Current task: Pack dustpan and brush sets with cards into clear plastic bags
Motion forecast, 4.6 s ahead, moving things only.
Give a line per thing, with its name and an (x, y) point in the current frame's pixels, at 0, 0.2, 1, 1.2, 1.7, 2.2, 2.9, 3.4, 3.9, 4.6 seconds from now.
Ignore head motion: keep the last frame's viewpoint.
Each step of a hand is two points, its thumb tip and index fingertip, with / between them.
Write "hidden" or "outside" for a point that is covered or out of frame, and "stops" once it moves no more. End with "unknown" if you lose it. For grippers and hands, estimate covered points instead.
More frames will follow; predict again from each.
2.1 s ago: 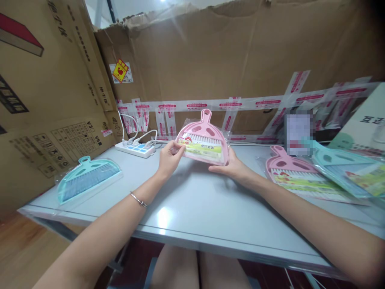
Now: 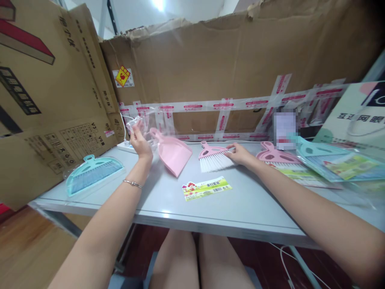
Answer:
pink dustpan: (173, 153) (176, 163) (177, 163) (173, 165) (174, 160) (180, 155) stops
green and yellow label card: (206, 188) (206, 188) (206, 188) (206, 188) (206, 188) (206, 188) (226, 166) (244, 144) stops
clear plastic bag: (150, 124) (126, 125) (111, 147) stops
teal dustpan: (334, 161) (334, 161) (334, 161) (334, 161) (334, 161) (334, 161) (334, 161) (339, 156) (274, 145) (260, 156)
teal brush with blue bristles: (325, 152) (325, 152) (325, 152) (325, 152) (325, 152) (325, 152) (325, 152) (332, 150) (271, 139) (262, 154)
green and yellow label card: (349, 166) (349, 166) (349, 166) (349, 166) (349, 166) (349, 166) (349, 166) (358, 162) (332, 163) (295, 164)
clear plastic bag: (342, 166) (342, 166) (342, 166) (342, 166) (342, 166) (342, 166) (342, 166) (348, 161) (278, 153) (270, 158)
left hand: (138, 126)/(143, 119) (105, 126)/(106, 118) (160, 163)/(166, 157) (159, 159)/(161, 159) (165, 157)/(157, 163) (172, 153)/(165, 160) (181, 162)/(173, 162) (179, 163)/(175, 159) stops
right hand: (223, 154)/(225, 150) (227, 152)/(228, 149) (208, 162)/(211, 157) (222, 163)/(211, 160) (214, 160)/(210, 156) (210, 163)/(213, 164) unknown

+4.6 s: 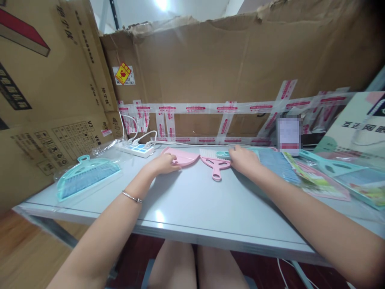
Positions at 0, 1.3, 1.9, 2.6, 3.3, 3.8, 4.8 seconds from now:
teal dustpan: (265, 163) (229, 147) (208, 144) (220, 139) (184, 123) (187, 153) (181, 151)
teal brush with blue bristles: (268, 161) (237, 169) (236, 173) (236, 173) (236, 173) (230, 160) (211, 155)
green and yellow label card: (304, 173) (303, 170) (303, 170) (303, 170) (303, 170) (303, 170) (268, 144)
clear plastic bag: (277, 165) (219, 130) (189, 129) (138, 146) (92, 161) stops
left hand: (182, 168)/(177, 163) (220, 138)/(219, 138) (189, 134)/(188, 136) unknown
right hand: (233, 159)/(229, 158) (218, 148)/(208, 145) (217, 149)/(221, 148) (228, 143)/(236, 146) (221, 158)/(222, 149) (223, 161)/(215, 162) unknown

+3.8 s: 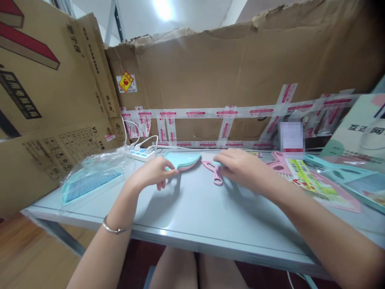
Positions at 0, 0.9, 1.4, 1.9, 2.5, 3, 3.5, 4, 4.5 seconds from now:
teal brush with blue bristles: (229, 165) (211, 160) stops
green and yellow label card: (303, 176) (269, 150) (257, 140) (253, 143) (248, 147) (239, 153) stops
pink dustpan: (301, 178) (301, 178) (280, 176) (248, 142) (212, 137) (211, 141) (203, 138) (207, 140) (206, 141)
pink brush with white bristles: (283, 168) (283, 168) (276, 171) (243, 135) (209, 133) (209, 139) (203, 137) (206, 139) (205, 145)
green and yellow label card: (319, 191) (319, 191) (288, 189) (253, 153) (218, 149) (218, 154) (205, 158) (214, 158) (216, 165)
clear plastic bag: (310, 186) (310, 186) (285, 184) (252, 148) (214, 140) (213, 143) (204, 141) (209, 142) (203, 124)
left hand: (180, 172)/(173, 179) (203, 176)/(207, 168) (269, 179)/(252, 169) (231, 150)/(224, 150) (203, 151)/(197, 151) (201, 146)/(199, 145) (180, 127)/(189, 129) (192, 125)/(186, 136) (181, 124)/(184, 132)

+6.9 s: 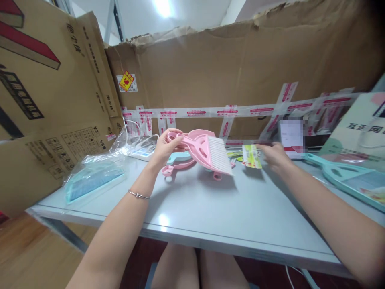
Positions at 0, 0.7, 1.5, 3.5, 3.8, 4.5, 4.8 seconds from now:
pink dustpan: (205, 146) (195, 147) (188, 142) (172, 153) (168, 152) stops
teal dustpan: (352, 178) (352, 178) (352, 178) (280, 146) (194, 145) (197, 151) (205, 149)
teal brush with blue bristles: (348, 173) (348, 173) (348, 173) (278, 138) (193, 140) (197, 145) (205, 144)
green and yellow label card: hidden hidden hidden hidden (218, 150) (262, 165) (262, 165)
clear plastic bag: (364, 185) (364, 185) (364, 185) (288, 155) (198, 140) (207, 147) (215, 145)
left hand: (187, 138)/(183, 135) (193, 139)/(184, 136) (174, 128)/(165, 134) (198, 147)/(197, 143) (195, 144)/(191, 148) (187, 139)/(189, 144) (196, 142)/(196, 145)

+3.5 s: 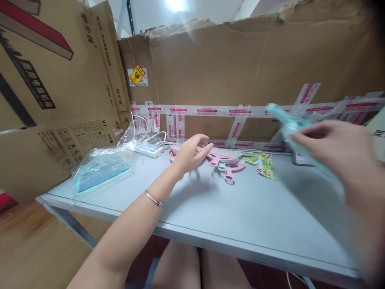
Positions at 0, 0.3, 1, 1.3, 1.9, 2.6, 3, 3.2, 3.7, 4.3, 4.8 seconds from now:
teal dustpan: (307, 149) (211, 142) (213, 149) (220, 147) (231, 146) (229, 151) (213, 136) (199, 131) (197, 148) (192, 143) (185, 149)
teal brush with blue bristles: (302, 140) (209, 138) (212, 143) (219, 142) (230, 142) (231, 146) (261, 128) (243, 137) (221, 157) stops
green and yellow label card: hidden (233, 149) (279, 171) stops
clear plastic bag: (313, 159) (215, 138) (223, 146) (231, 144) (127, 119) (119, 146) stops
left hand: (212, 145)/(210, 140) (208, 141)/(202, 146) (200, 136)/(200, 142) (210, 140)/(208, 143) (145, 128)/(134, 121) (210, 145)/(204, 131) (188, 125)/(174, 121) (186, 128)/(172, 128) (199, 152)/(192, 150) (177, 134)/(172, 132) (143, 119)/(143, 110)
right hand: (279, 138)/(285, 138) (205, 157)/(205, 161) (260, 142)/(269, 141) (233, 144)/(236, 150) (245, 143)/(250, 145) (223, 151)/(225, 141) (251, 133)/(259, 127) (238, 144)/(235, 140) (226, 164)/(215, 159) (223, 165)/(218, 165) (223, 164)/(216, 161)

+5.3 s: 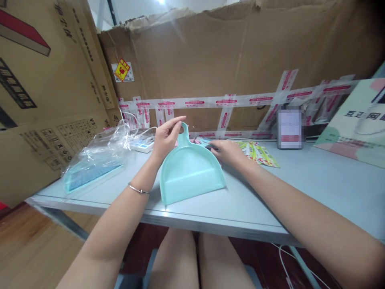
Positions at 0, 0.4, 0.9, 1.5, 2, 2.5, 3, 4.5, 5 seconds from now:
teal dustpan: (190, 171) (192, 164) (198, 156) (190, 155) (195, 150) (194, 149) (196, 148) (199, 174) (202, 172)
teal brush with blue bristles: (208, 144) (212, 137) (243, 128) (199, 156) (200, 153) (196, 152) (196, 151) (199, 170) (202, 167)
left hand: (182, 124)/(185, 118) (174, 122)/(176, 115) (197, 113)/(201, 112) (194, 117)/(196, 110) (205, 132)/(200, 126) (202, 122)/(198, 126) (202, 121)/(196, 130) (201, 150)/(198, 156) (204, 147)/(200, 153)
right hand: (211, 149)/(208, 149) (219, 139)/(215, 137) (252, 109)/(250, 114) (206, 141)/(206, 142) (208, 139)/(205, 137) (202, 143)/(203, 136) (204, 142)/(205, 139) (237, 130)/(236, 133) unknown

